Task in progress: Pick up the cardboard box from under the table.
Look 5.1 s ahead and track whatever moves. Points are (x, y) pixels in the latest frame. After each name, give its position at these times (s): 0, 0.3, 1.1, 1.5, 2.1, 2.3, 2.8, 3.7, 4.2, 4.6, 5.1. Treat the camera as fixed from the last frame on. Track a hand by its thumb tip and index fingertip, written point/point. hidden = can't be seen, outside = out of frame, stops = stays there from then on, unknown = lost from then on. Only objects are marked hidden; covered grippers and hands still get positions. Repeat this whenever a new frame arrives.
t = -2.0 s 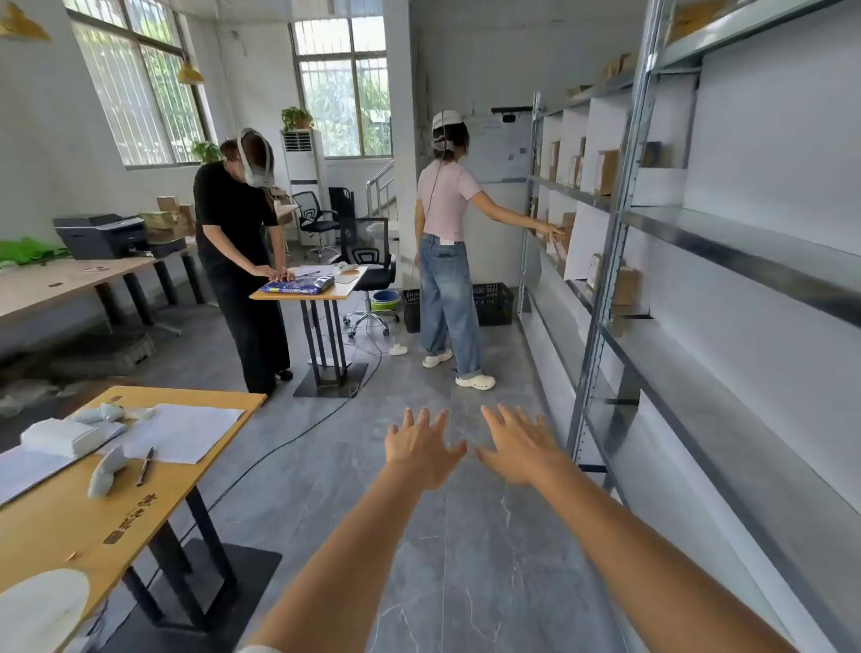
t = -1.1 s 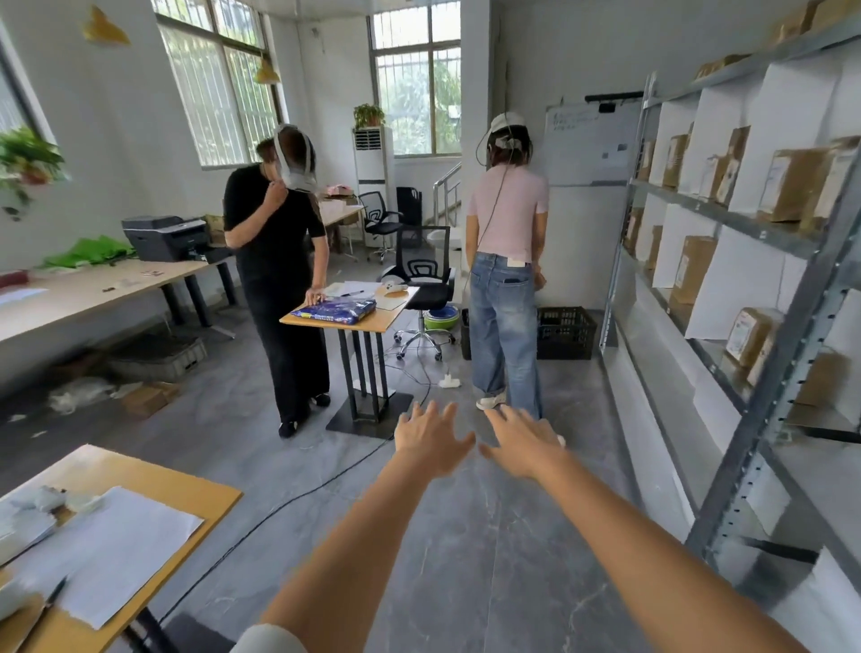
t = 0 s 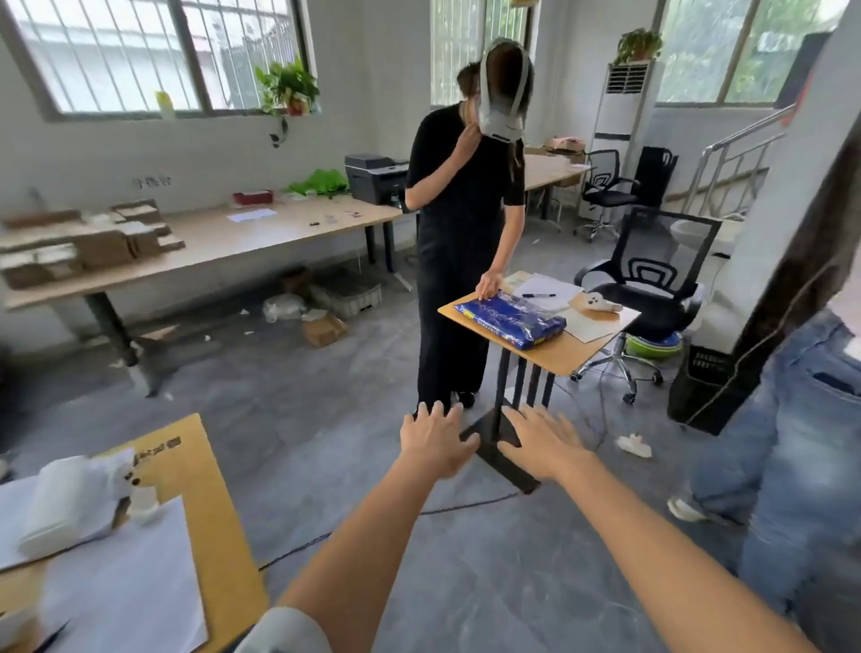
wide brown cardboard box with pink note: (320, 331) (320, 331) (320, 331) (320, 331) (320, 331) (320, 331) (320, 331) (320, 331) (318, 329) (316, 313) (323, 275)
left hand: (477, 432)/(458, 403) (438, 344)/(418, 328) (355, 267)/(341, 260) (344, 250)/(333, 246) (328, 230)/(319, 228) (320, 223)/(312, 222) (317, 226)/(308, 228) (314, 315)/(306, 317) (313, 323)/(307, 329) (307, 307)/(309, 309) (313, 266)/(310, 273)
right hand: (499, 438)/(505, 402) (455, 345)/(455, 320) (364, 269)/(361, 257) (353, 253)/(352, 245) (339, 231)/(338, 227) (329, 225)/(328, 220) (324, 226)/(322, 223) (322, 312)/(322, 309) (321, 321)/(323, 324) (322, 306)/(321, 308) (333, 266)/(330, 267)

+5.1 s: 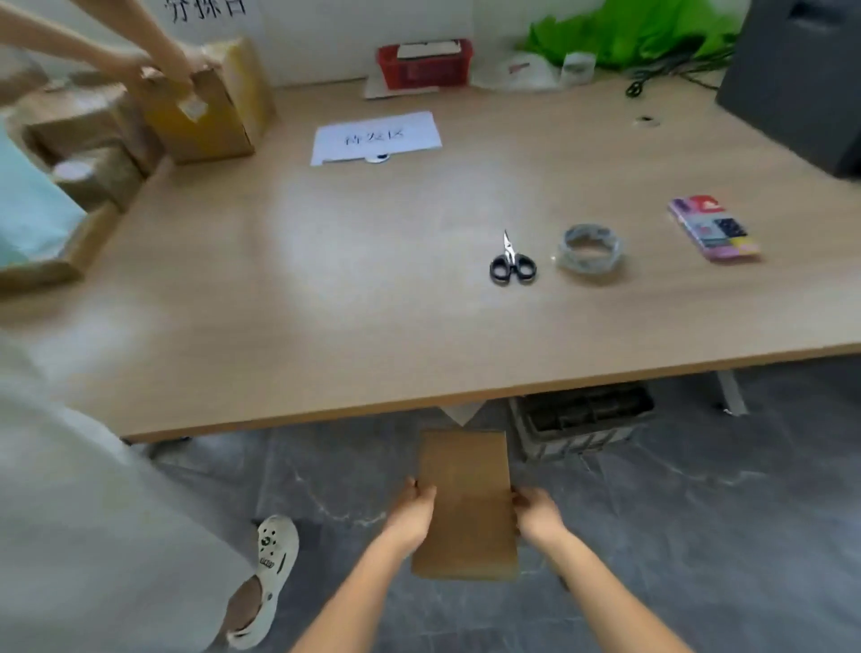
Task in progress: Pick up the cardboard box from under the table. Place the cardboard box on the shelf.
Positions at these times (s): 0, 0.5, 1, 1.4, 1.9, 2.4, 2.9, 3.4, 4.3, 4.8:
wide brown cardboard box with pink note: (464, 504) (616, 569) outside hidden hidden hidden hidden hidden hidden hidden
left hand: (429, 482)/(419, 482) (588, 495)/(530, 494) outside unknown
right hand: (513, 499)/(497, 511) (675, 565)/(682, 570) unknown

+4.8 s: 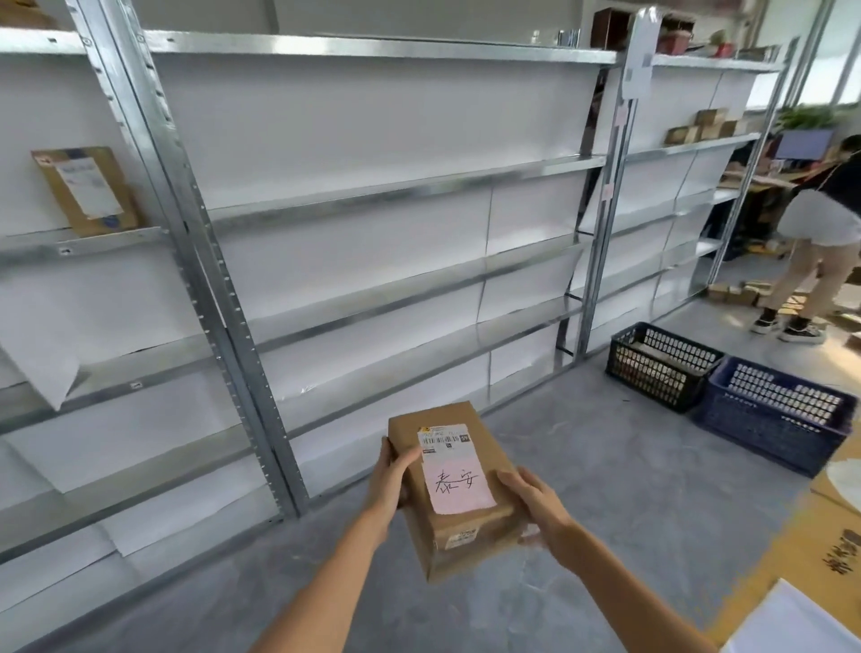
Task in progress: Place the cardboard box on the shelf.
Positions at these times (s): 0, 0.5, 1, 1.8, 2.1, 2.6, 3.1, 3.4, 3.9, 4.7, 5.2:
wide brown cardboard box with pink note: (456, 485) (487, 368) (551, 317) (662, 264) (674, 250) (671, 231) (643, 212) (621, 215) (591, 218) (572, 223) (575, 220)
left hand: (427, 448)/(418, 439) (469, 343)/(469, 337) (539, 301)/(542, 293) (653, 252)/(652, 245) (664, 235)/(659, 236) (663, 220)/(651, 223) (631, 207)/(614, 212) (603, 206)/(589, 215) (572, 218)/(569, 223) (575, 233)/(556, 229) (574, 232)/(557, 229)
right hand: (498, 471)/(493, 479) (514, 364)/(515, 360) (568, 320)/(581, 314) (673, 259)/(690, 255) (684, 244)/(698, 241) (682, 231)/(687, 230) (654, 208)/(654, 207) (635, 208)/(630, 212) (599, 210)/(595, 219) (590, 234)/(580, 225) (589, 229)/(583, 221)

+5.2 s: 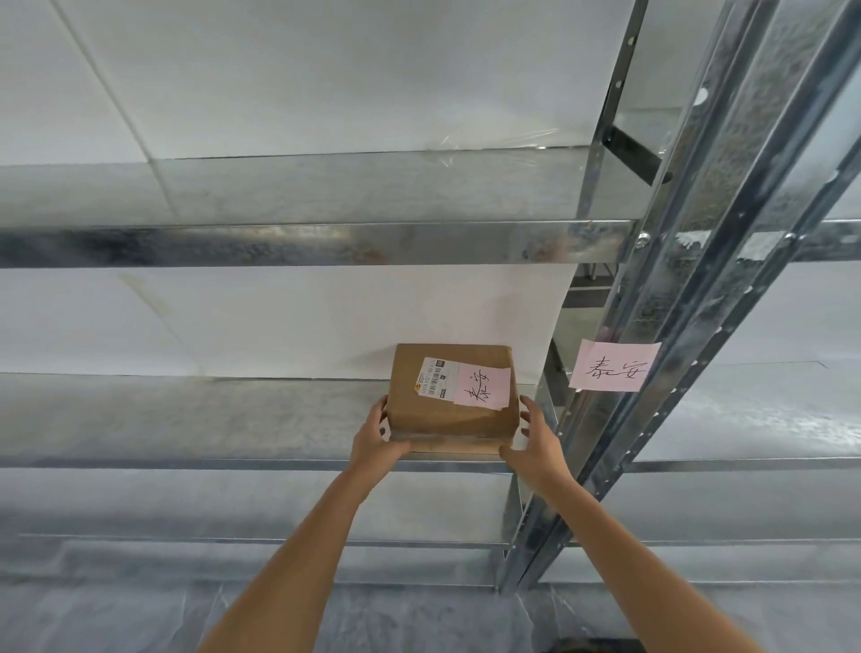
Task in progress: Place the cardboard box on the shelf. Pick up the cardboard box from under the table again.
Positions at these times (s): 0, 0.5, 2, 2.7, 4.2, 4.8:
wide brown cardboard box with pink note: (453, 399) (447, 415) hidden hidden hidden hidden
left hand: (418, 441)/(390, 396) (340, 433)/(313, 373) unknown
right hand: (499, 447)/(519, 396) (425, 434)/(439, 365) unknown

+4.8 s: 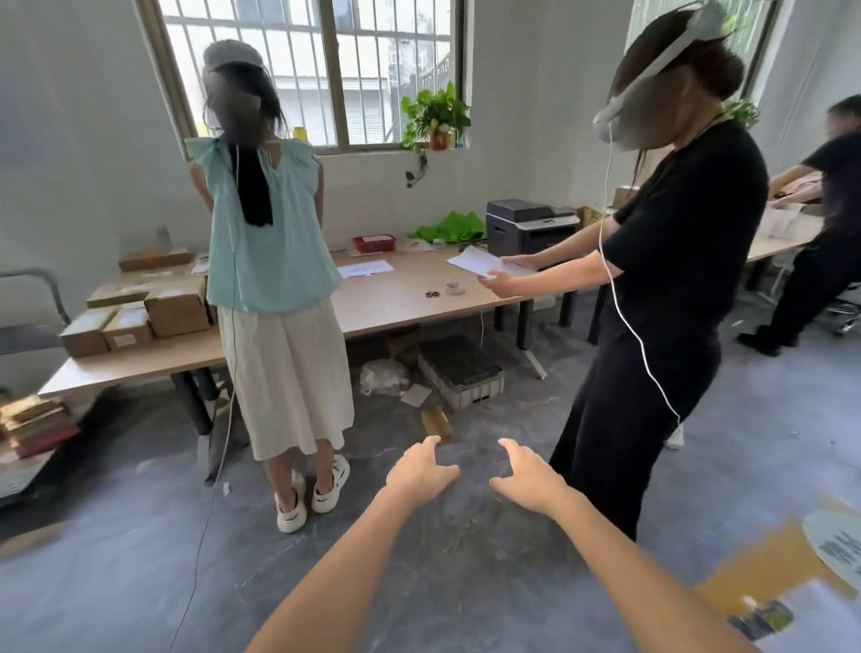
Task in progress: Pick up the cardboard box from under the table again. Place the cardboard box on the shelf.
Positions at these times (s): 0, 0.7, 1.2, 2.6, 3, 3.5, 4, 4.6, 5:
narrow taped cardboard box with pink note: (436, 423) (436, 423) (436, 423) (437, 423) (437, 412) (449, 365) (479, 338) (544, 351) (631, 422)
left hand: (455, 468)/(438, 435) (428, 354)/(419, 345) (430, 320)/(421, 313) (433, 422)/(426, 421) (438, 412)/(434, 414) (446, 361)/(445, 364) (478, 331)/(468, 334) (541, 335)/(546, 342) (621, 396)/(632, 413)
right hand: (488, 477)/(499, 436) (460, 357)/(466, 341) (450, 321)/(454, 309) (444, 422)/(446, 412) (438, 412)/(446, 407) (458, 360)/(456, 365) (488, 330)/(493, 335) (558, 348)/(562, 353) (643, 425)/(656, 428)

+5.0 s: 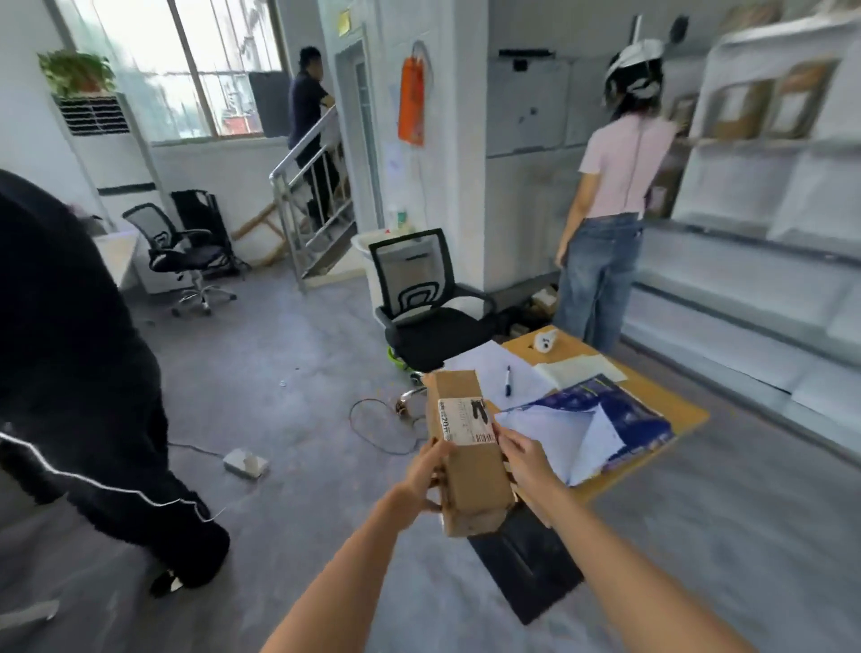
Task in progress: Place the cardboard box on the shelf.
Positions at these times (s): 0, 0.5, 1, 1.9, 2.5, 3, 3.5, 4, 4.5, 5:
narrow taped cardboard box with pink note: (467, 451) (786, 510) outside outside outside outside hidden hidden hidden hidden
left hand: (453, 444)/(452, 446) (822, 490)/(773, 470) outside outside outside outside unknown
right hand: (496, 437)/(485, 431) (832, 511)/outside outside outside outside unknown

